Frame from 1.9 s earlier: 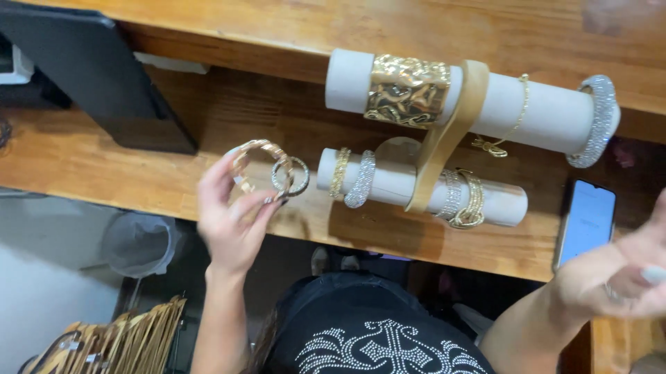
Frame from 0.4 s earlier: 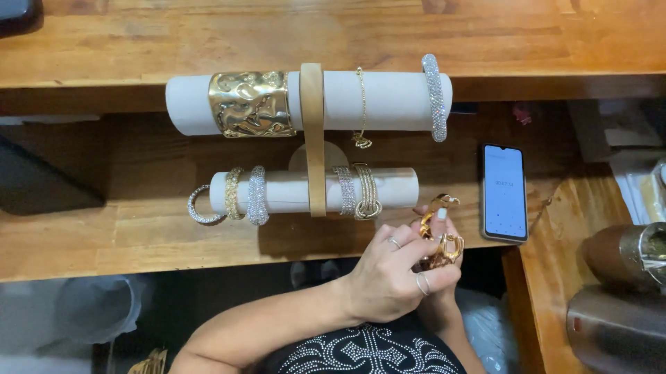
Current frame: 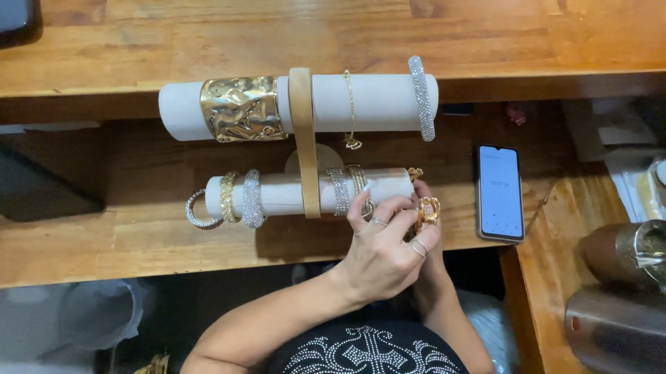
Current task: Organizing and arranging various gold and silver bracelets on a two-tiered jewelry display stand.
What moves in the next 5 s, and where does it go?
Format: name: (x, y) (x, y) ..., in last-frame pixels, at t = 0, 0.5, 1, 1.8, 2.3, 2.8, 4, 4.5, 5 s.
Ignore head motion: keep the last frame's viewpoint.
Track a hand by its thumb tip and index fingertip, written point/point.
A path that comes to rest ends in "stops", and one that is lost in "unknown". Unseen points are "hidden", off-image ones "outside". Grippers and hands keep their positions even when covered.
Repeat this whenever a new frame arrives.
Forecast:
chunky gold link bracelet: (421, 199) (393, 182) (388, 176) (384, 189) stops
small silver rhinestone bracelet: (204, 209) (204, 209) (204, 209) (204, 209) (194, 203) (218, 210) (229, 207) (220, 212) (181, 212)
left hand: (419, 234)/(427, 237) (414, 212)/(407, 200) (402, 202)/(394, 189) (224, 224)/(198, 185) (202, 211)/(185, 178) (230, 236)/(216, 189) (242, 239)/(221, 179) (240, 239)/(222, 183) (205, 229)/(185, 186)
right hand: (419, 202)/(412, 184) (429, 187)/(413, 173) (449, 176)/(422, 169) (395, 233)/(420, 162) (363, 228)/(381, 174) (356, 222)/(371, 181) (361, 225)/(384, 173) (371, 225)/(395, 175) (380, 223)/(399, 173)

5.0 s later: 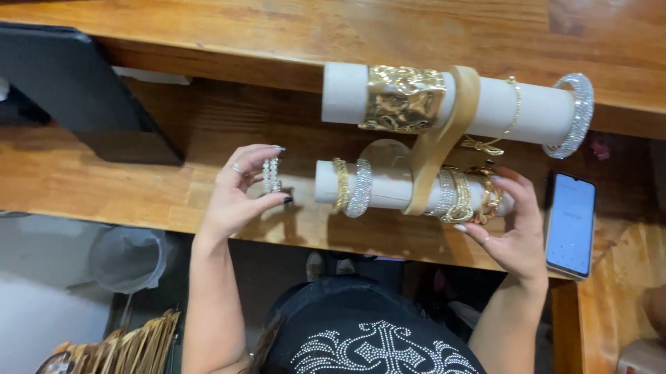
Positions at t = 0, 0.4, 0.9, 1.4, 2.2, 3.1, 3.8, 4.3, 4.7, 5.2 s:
chunky gold link bracelet: (488, 195) (489, 196) (492, 194) (509, 194) hidden hidden hidden hidden hidden hidden
gold beaded bracelet: (340, 185) (340, 185) (340, 185) (337, 181) (341, 183) (318, 190) (288, 176) (310, 173) stops
silver rhinestone open bangle: (576, 116) (576, 116) (576, 116) (576, 116) (576, 116) (576, 116) (576, 116) (576, 116) (581, 125) (629, 147)
left hand: (290, 197)/(280, 152) (287, 199)/(277, 164) (346, 224)/(328, 153) (342, 206)/(334, 158) (344, 205)/(337, 157) (325, 211)/(324, 162) (302, 194)/(282, 157) (290, 193)/(237, 114) (384, 160)/(421, 83) (374, 129)/(402, 76)
right hand: (462, 226)/(497, 180) (465, 228)/(494, 173) (474, 220)/(505, 163) (487, 217)/(528, 166) (459, 212)/(484, 189) (434, 218)/(452, 180) (433, 220)/(453, 184) (533, 180)/(656, 100) (553, 158)/(560, 80) (554, 169)/(634, 107)

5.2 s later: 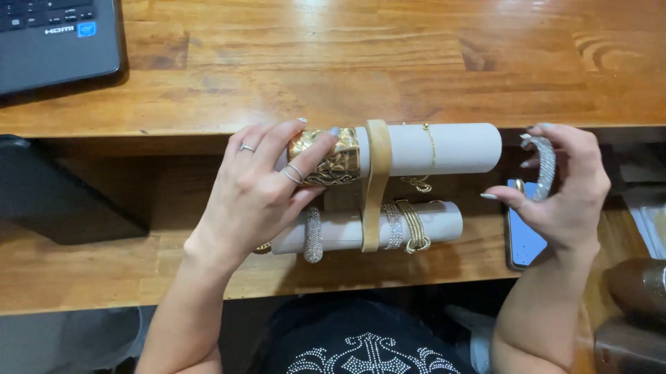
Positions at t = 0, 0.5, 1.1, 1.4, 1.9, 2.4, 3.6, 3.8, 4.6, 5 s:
silver rhinestone open bangle: (543, 166) hidden hidden hidden (462, 229) stops
wide hammered gold cuff: (325, 156) (290, 156) (178, 204) (225, 196) (244, 188) (248, 195) (252, 213) stops
gold multi-strand knot bracelet: (413, 226) (413, 226) (413, 226) (413, 226) (413, 226) (413, 226) (413, 226) (415, 231) (444, 225) (469, 216)
left hand: (319, 183)/(330, 139) (292, 173)/(292, 139) (196, 218)/(161, 185) (238, 210)/(206, 193) (250, 203)/(223, 172) (255, 211)/(225, 170) (255, 233)/(241, 202) (249, 245)/(240, 199) (320, 251)/(329, 219) (316, 253)/(323, 218)
right hand: (488, 192)/(539, 132) (464, 225)/(464, 203) (455, 217)/(461, 200) (460, 224)/(461, 189) (477, 212)/(488, 188) (423, 263)/(441, 215) (402, 264)/(414, 216) (408, 257)/(410, 212) (431, 246)/(437, 206) (446, 233)/(466, 195)

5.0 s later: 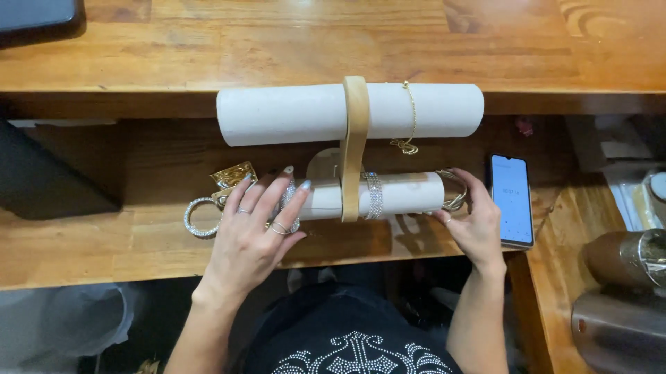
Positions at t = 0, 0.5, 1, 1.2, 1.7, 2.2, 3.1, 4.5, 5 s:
gold multi-strand knot bracelet: (454, 191) (434, 204) (414, 216) stops
domed silver rhinestone bangle: (288, 206) (293, 204) (294, 201) (296, 205) (212, 201) (210, 150) (303, 129) (293, 121) (293, 121)
flat multi-row rhinestone bracelet: (374, 195) (374, 195) (374, 195) (374, 195) (382, 201) (382, 201) (377, 197) (393, 198) (454, 200)
left hand: (299, 228)/(305, 190) (302, 231)/(297, 186) (303, 230)/(304, 186) (301, 226)/(303, 186) (245, 214)/(201, 173) (262, 191)/(199, 103) (329, 175)/(299, 88) (292, 225)/(274, 194) (288, 225)/(270, 193)
right hand: (432, 209)/(452, 171) (415, 214)/(432, 174) (410, 234)/(450, 182) (359, 236)/(370, 201) (374, 215)/(359, 197) (376, 213)/(358, 200) (366, 227)/(361, 204) (390, 217)/(392, 180) (440, 216)/(451, 175)

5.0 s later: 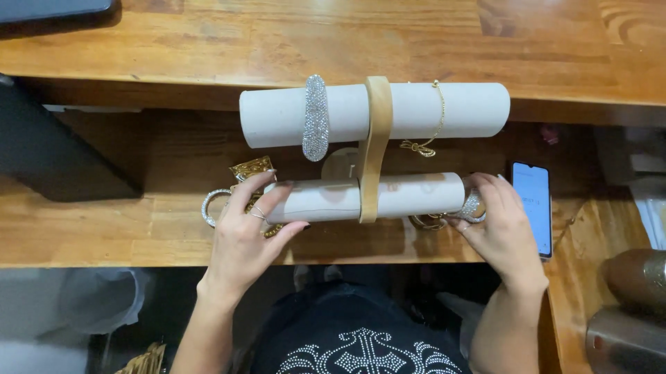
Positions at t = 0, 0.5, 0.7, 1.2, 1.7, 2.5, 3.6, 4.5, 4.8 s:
flat multi-row rhinestone bracelet: (472, 205) hidden hidden hidden hidden hidden hidden hidden (515, 191)
thin gold bracelet with bow charm: (437, 122) (437, 122) (437, 122) (505, 123) (426, 226) (217, 213) (306, 210) stops
left hand: (303, 221)/(287, 188) (299, 221)/(281, 184) (297, 222)/(281, 186) (296, 222)/(282, 187) (341, 267)/(296, 211) (245, 227)/(212, 186) (306, 203)/(300, 173) (315, 212)/(303, 164) (287, 217)/(275, 166)
right hand: (455, 221)/(470, 179) (495, 185)/(516, 171) (407, 174)/(455, 108) (462, 136)/(516, 69) (418, 244)/(478, 214) (378, 246)/(399, 193) (398, 214)/(398, 189) (443, 218)/(448, 177) (538, 196)/(541, 196)

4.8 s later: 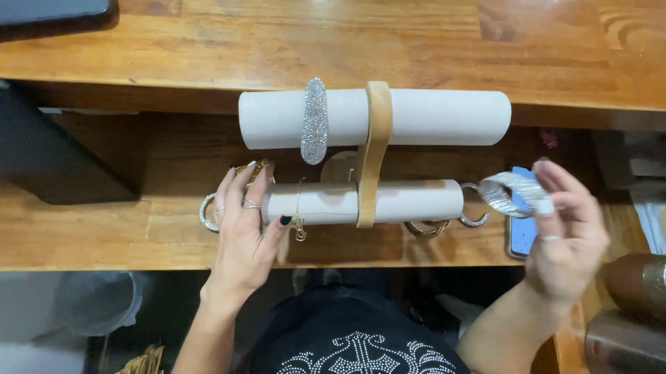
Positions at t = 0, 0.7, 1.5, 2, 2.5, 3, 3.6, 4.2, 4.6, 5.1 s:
gold beaded bracelet: (260, 225) (260, 225) (260, 225) (260, 225) (260, 225) (260, 225) (260, 225) (260, 225) (260, 225) (240, 231)
gold multi-strand knot bracelet: (428, 226) (428, 226) (428, 226) (428, 226) (438, 213) (449, 200) (418, 198) (399, 200) stops
flat multi-row rhinestone bracelet: (512, 193) (496, 115) (421, 115) stops
thin gold bracelet with bow charm: (299, 212) (299, 212) (299, 212) (299, 212) (299, 212) (294, 227) (330, 213) (343, 212) stops
left hand: (283, 219)/(271, 168) (266, 152)/(244, 93) (267, 147)/(251, 95) (243, 205)/(190, 152) (304, 232)/(288, 199) (300, 236)/(307, 194) (327, 228)/(334, 181) (333, 254)/(295, 193) (273, 243)/(247, 239) (247, 246)/(245, 246)
right hand: (535, 198)/(538, 198) (494, 140)/(521, 122) (417, 144)/(421, 89) (501, 205)/(508, 198) (464, 223)/(459, 208) (465, 219)/(457, 211) (416, 220)/(421, 187) (426, 230)/(439, 187) (427, 232)/(440, 197) (423, 231)/(435, 197)

